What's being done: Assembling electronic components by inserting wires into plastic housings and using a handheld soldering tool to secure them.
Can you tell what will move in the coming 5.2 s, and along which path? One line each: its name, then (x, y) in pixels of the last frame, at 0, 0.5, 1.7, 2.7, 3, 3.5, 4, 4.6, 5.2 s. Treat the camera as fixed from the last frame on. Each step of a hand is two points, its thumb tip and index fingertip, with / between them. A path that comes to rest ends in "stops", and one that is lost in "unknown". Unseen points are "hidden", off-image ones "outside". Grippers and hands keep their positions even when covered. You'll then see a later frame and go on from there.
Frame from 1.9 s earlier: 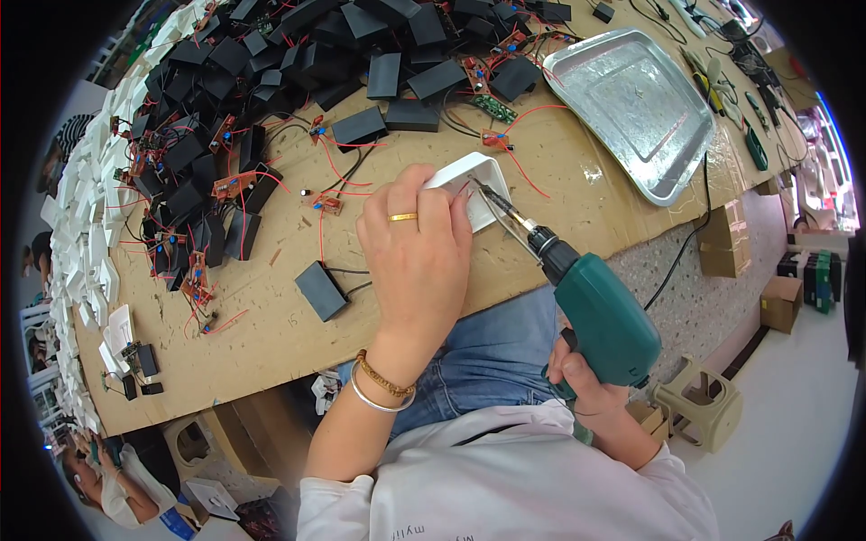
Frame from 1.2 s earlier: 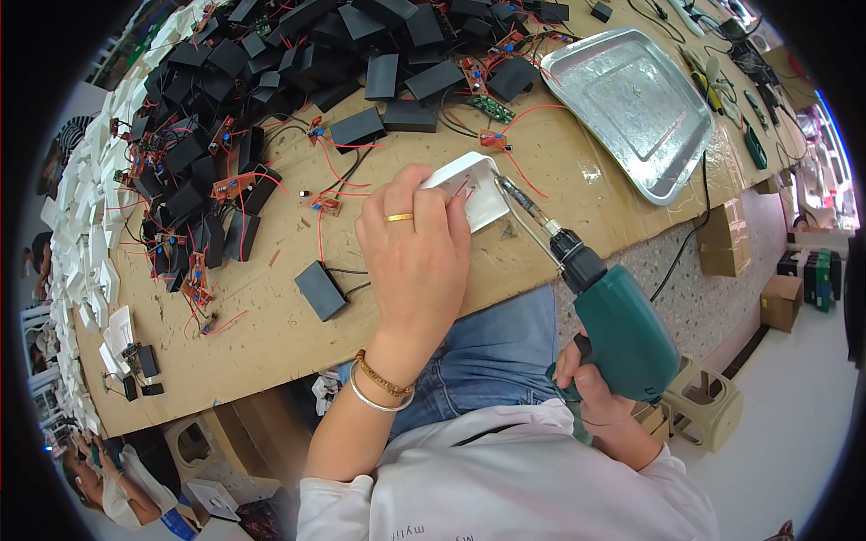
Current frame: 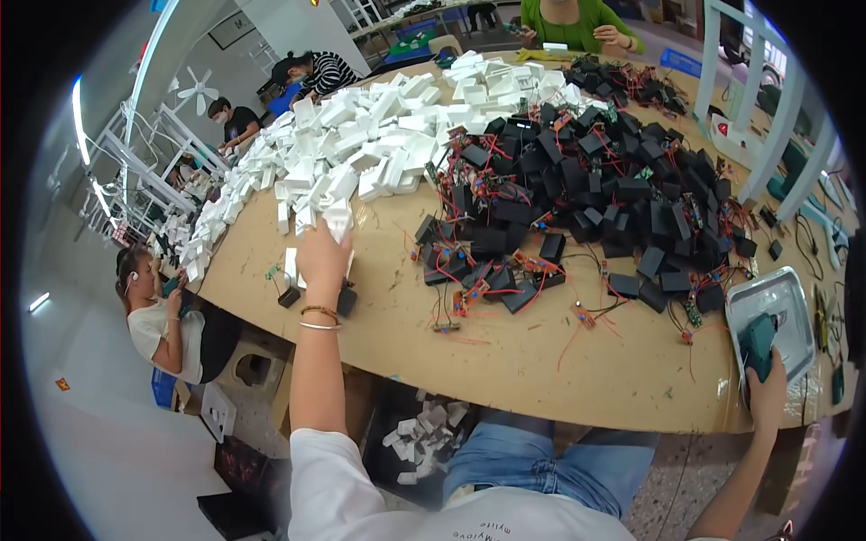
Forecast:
green soldering gun: (759, 344) (757, 352) (760, 363) stops
white plastic housing: hidden hidden (612, 365) (629, 359) (629, 359) (629, 359) (613, 362) (645, 347) (645, 347)
black box with circuit board and red wires: (674, 281) (674, 281) (692, 296) (629, 438) (615, 435) (617, 422) (578, 377) (550, 376) (554, 376)
left hand: (354, 236)/(322, 226) (399, 178)/(389, 154) (606, 362)/(613, 321) (644, 411)/(644, 420) (637, 411)/(635, 413) (632, 406)/(629, 400) (614, 365)/(614, 351) (638, 381)/(635, 374) (639, 386)/(639, 379)
right hand: (757, 372)/(777, 346) (748, 392)/(774, 362) (721, 331)/(716, 323) (670, 412)/(671, 381) (657, 405)/(660, 395) (660, 395)/(654, 379) (631, 354)/(640, 321) (672, 384)/(679, 371) (652, 380)/(649, 380)

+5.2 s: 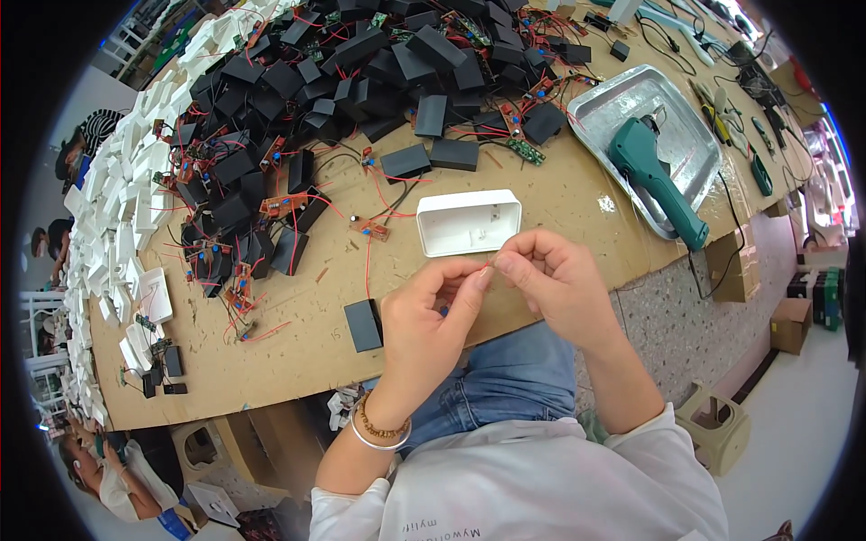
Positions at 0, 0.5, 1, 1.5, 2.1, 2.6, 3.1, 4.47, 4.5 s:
green soldering gun: (651, 174) (651, 174) (643, 162) (699, 175) (656, 353) (599, 359) stops
white plastic housing: (468, 223) (479, 225) (481, 231) (491, 234) (496, 236) stops
left hand: (484, 276)/(481, 266) (478, 240)/(467, 237) (476, 250)/(464, 250) (477, 255)/(473, 254) (482, 260)/(481, 252) stops
right hand: (501, 259)/(499, 258) (509, 233)/(508, 183) (650, 172)/(680, 143) (675, 217)/(696, 185) (615, 403)/(620, 332) (564, 398)/(569, 381) (556, 398)/(564, 352) (561, 401)/(566, 354) (562, 403)/(567, 353)

